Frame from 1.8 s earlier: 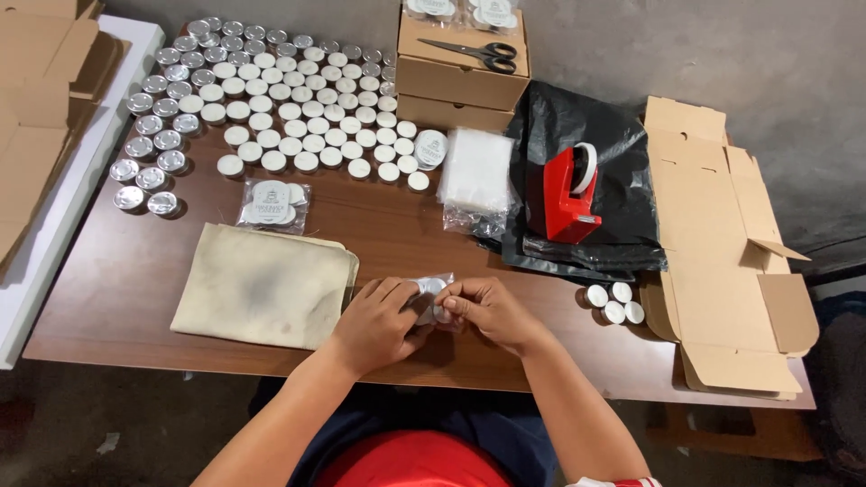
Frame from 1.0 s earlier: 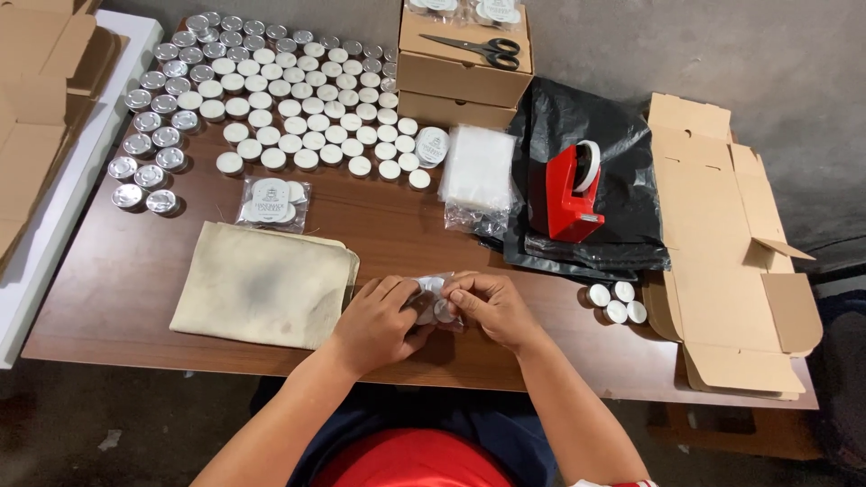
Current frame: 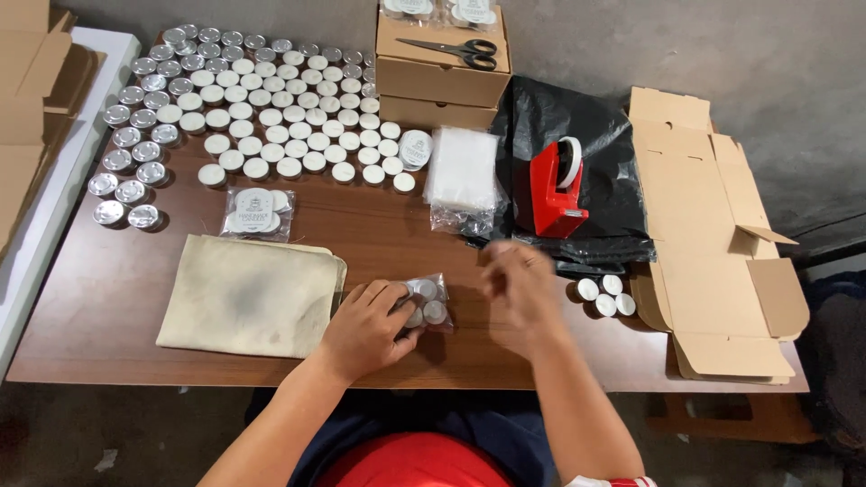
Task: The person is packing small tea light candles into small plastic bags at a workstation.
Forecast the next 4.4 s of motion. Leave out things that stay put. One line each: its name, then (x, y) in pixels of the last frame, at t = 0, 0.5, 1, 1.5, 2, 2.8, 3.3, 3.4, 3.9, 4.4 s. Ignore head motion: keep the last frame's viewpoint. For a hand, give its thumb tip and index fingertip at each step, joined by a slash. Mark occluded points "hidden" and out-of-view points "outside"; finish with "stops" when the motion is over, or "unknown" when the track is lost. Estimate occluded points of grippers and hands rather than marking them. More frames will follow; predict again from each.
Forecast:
clear bag filled with tea lights: (424, 303) (424, 303) (424, 302) (423, 302) (419, 300) (417, 299) (421, 297) (422, 298) (417, 300) (388, 286)
left hand: (418, 329)/(412, 306) (418, 326)/(417, 301) (418, 327)/(417, 303) (418, 327)/(417, 303) (421, 326)/(410, 304) (419, 320)/(405, 310) (421, 323)/(404, 311) (419, 322)/(405, 311) (414, 326)/(416, 274) (393, 288)/(391, 258)
right hand: (500, 250)/(487, 254) (576, 196)/(606, 171) (581, 221)/(609, 198) (562, 236)/(598, 206) (433, 306)/(436, 255) (422, 293)/(428, 252) (429, 307)/(441, 257) (435, 320)/(450, 268) (455, 316)/(477, 276) (451, 320)/(471, 278)

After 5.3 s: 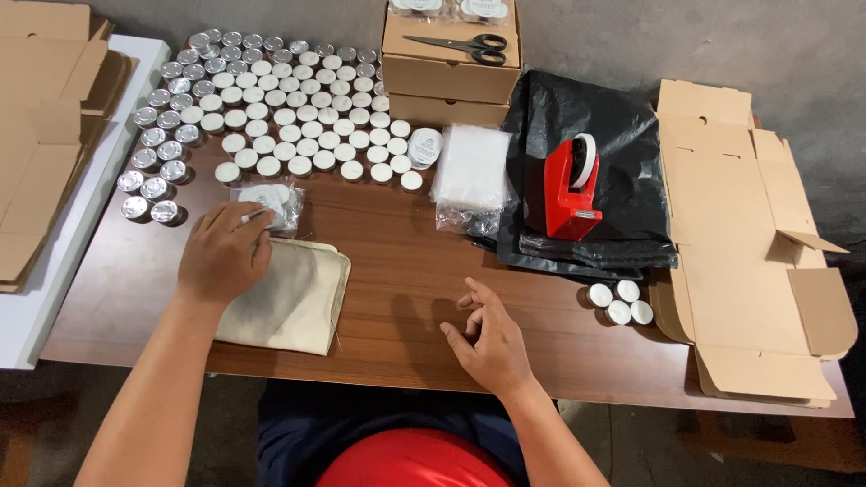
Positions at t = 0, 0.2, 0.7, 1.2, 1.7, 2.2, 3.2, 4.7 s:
small clear plastic bag: hidden hidden hidden (468, 214) (459, 242) (448, 299) (442, 301) (436, 287)
left hand: (264, 232)/(269, 217) (260, 233)/(270, 215) (464, 239)/(466, 222) (464, 211)/(465, 207) (442, 257)/(441, 246) (417, 286)/(418, 269) (483, 359)/(456, 314) (428, 327)/(434, 322)
right hand: (448, 327)/(470, 283) (449, 326)/(471, 284) (453, 323)/(471, 282) (454, 326)/(472, 283) (455, 320)/(473, 288) (483, 307)/(515, 266) (467, 315)/(510, 276) (455, 330)/(448, 299)

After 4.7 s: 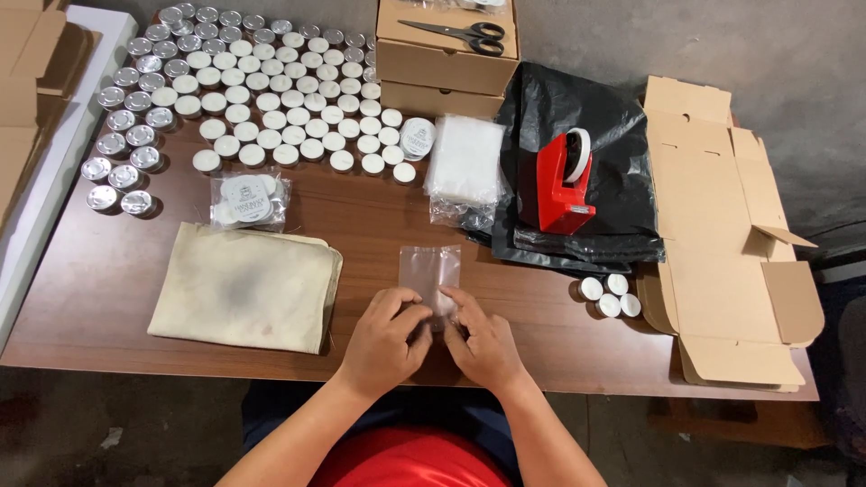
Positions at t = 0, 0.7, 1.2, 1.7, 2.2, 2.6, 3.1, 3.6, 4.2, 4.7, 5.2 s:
small clear plastic bag: (430, 281) (434, 282) (433, 282) (421, 274) (420, 270) (418, 269) stops
white tea light candle: (609, 304) (531, 327) (469, 346) (452, 330) (427, 256) (420, 253) stops
white tea light candle: (591, 288) (591, 288) (591, 288) (591, 288) (591, 288) (589, 288) (450, 329) (439, 322) (398, 257) stops
white tea light candle: (617, 284) (617, 284) (617, 284) (617, 284) (617, 284) (617, 284) (617, 284) (617, 284) (613, 284) (479, 331) (446, 316)
right hand: (449, 324)/(443, 293) (582, 318)/(613, 286) (461, 359)/(467, 342) (438, 346)/(457, 324) (458, 348)/(470, 342) (558, 311)/(582, 277) (450, 345)/(457, 321) (453, 346)/(460, 305) (597, 303)/(619, 271) (471, 350)/(488, 313) (454, 342)/(458, 313)

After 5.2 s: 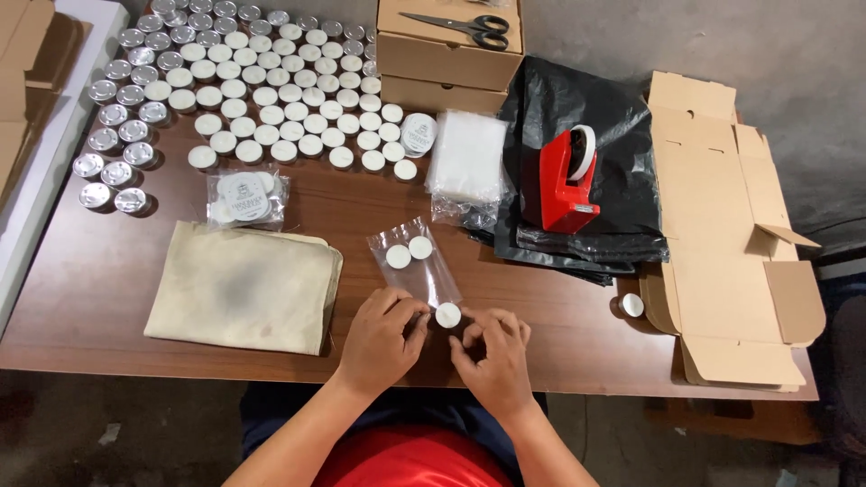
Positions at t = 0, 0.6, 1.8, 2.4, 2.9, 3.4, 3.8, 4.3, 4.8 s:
small clear plastic bag: (414, 264) (413, 263) (412, 265) (408, 275) stops
white tea light candle: (448, 315) (427, 264) (426, 264) (424, 278) (421, 282) (423, 282) (416, 286) stops
white tea light candle: (632, 304) hidden (417, 287) (400, 281) stops
round white printed label: (418, 133) (418, 133) (418, 133) (418, 133) (418, 133) (418, 133) (414, 135) (418, 127) (428, 288)
left hand: (424, 316)/(424, 311) (423, 313)/(425, 313) (417, 315)/(423, 308) (402, 326)/(409, 322) (380, 337)/(397, 327) (396, 331)/(411, 311) (399, 330)/(400, 316) (391, 331)/(396, 322) (397, 327)/(402, 309)
right hand: (455, 341)/(460, 312) (595, 306)/(618, 282) (446, 340)/(449, 294) (444, 340)/(442, 301) (436, 332)/(436, 299) (435, 264)/(449, 238) (416, 156)/(411, 123) (422, 153)/(414, 125) (452, 301)/(463, 269)

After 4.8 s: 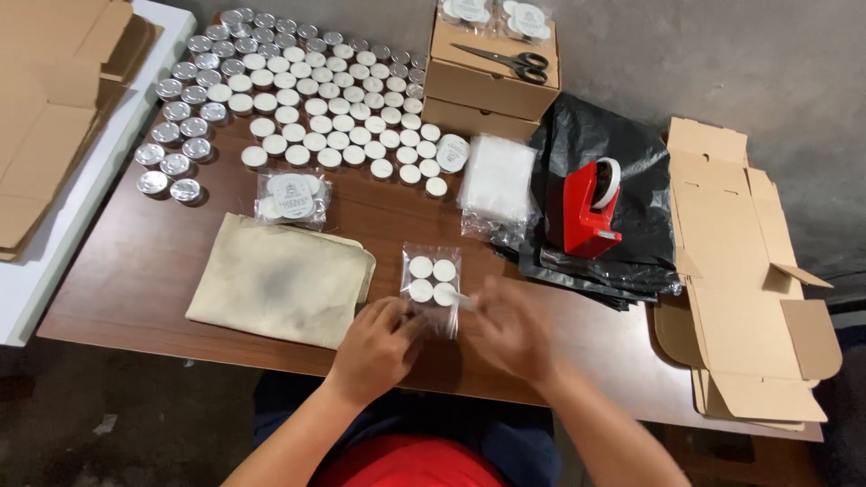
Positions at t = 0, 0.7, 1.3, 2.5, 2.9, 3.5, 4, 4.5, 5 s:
small clear plastic bag: (430, 287) (433, 287) (431, 282) (424, 276) (432, 281) (432, 281) (452, 311) (444, 308) (448, 332)
round white printed label: (457, 298) (445, 326) (443, 296) (433, 276) (441, 281) (441, 282) hidden hidden hidden
left hand: (421, 335)/(427, 317) (423, 321)/(427, 310) (411, 322)/(420, 319) (416, 323)/(423, 317) (427, 329)/(431, 319) (410, 316)/(417, 315) (423, 281)/(430, 281) (423, 283)/(427, 279) (423, 328)/(420, 311)
right hand: (475, 314)/(491, 283) (439, 357)/(433, 353) (443, 325)/(447, 313) (448, 303)/(448, 290) (456, 332)/(454, 298) (462, 313)/(457, 306) (486, 281)/(490, 256) (472, 288)/(475, 263) (474, 310)/(471, 303)

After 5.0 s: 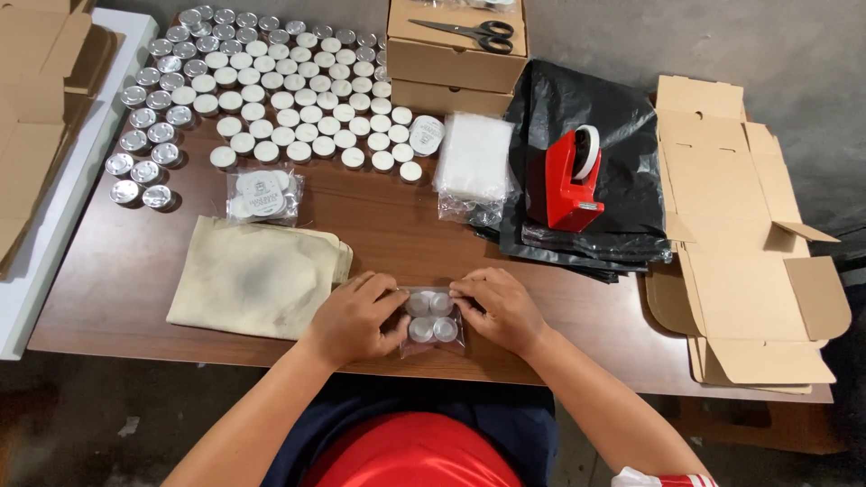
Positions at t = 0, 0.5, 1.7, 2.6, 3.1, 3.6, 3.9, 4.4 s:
left hand: (407, 317)/(403, 300) (435, 339)/(433, 315) (432, 332)/(434, 315) (434, 299)/(436, 289) (428, 309)/(439, 300) (427, 311)/(436, 302) (437, 313)/(435, 293) (443, 336)/(434, 315)
right hand: (456, 295)/(451, 288) (459, 296)/(454, 287) (472, 281)/(464, 281) (448, 300)/(442, 304) (443, 298)/(436, 294) (449, 297)/(438, 294) (450, 290)/(445, 290) (460, 285)/(453, 278)

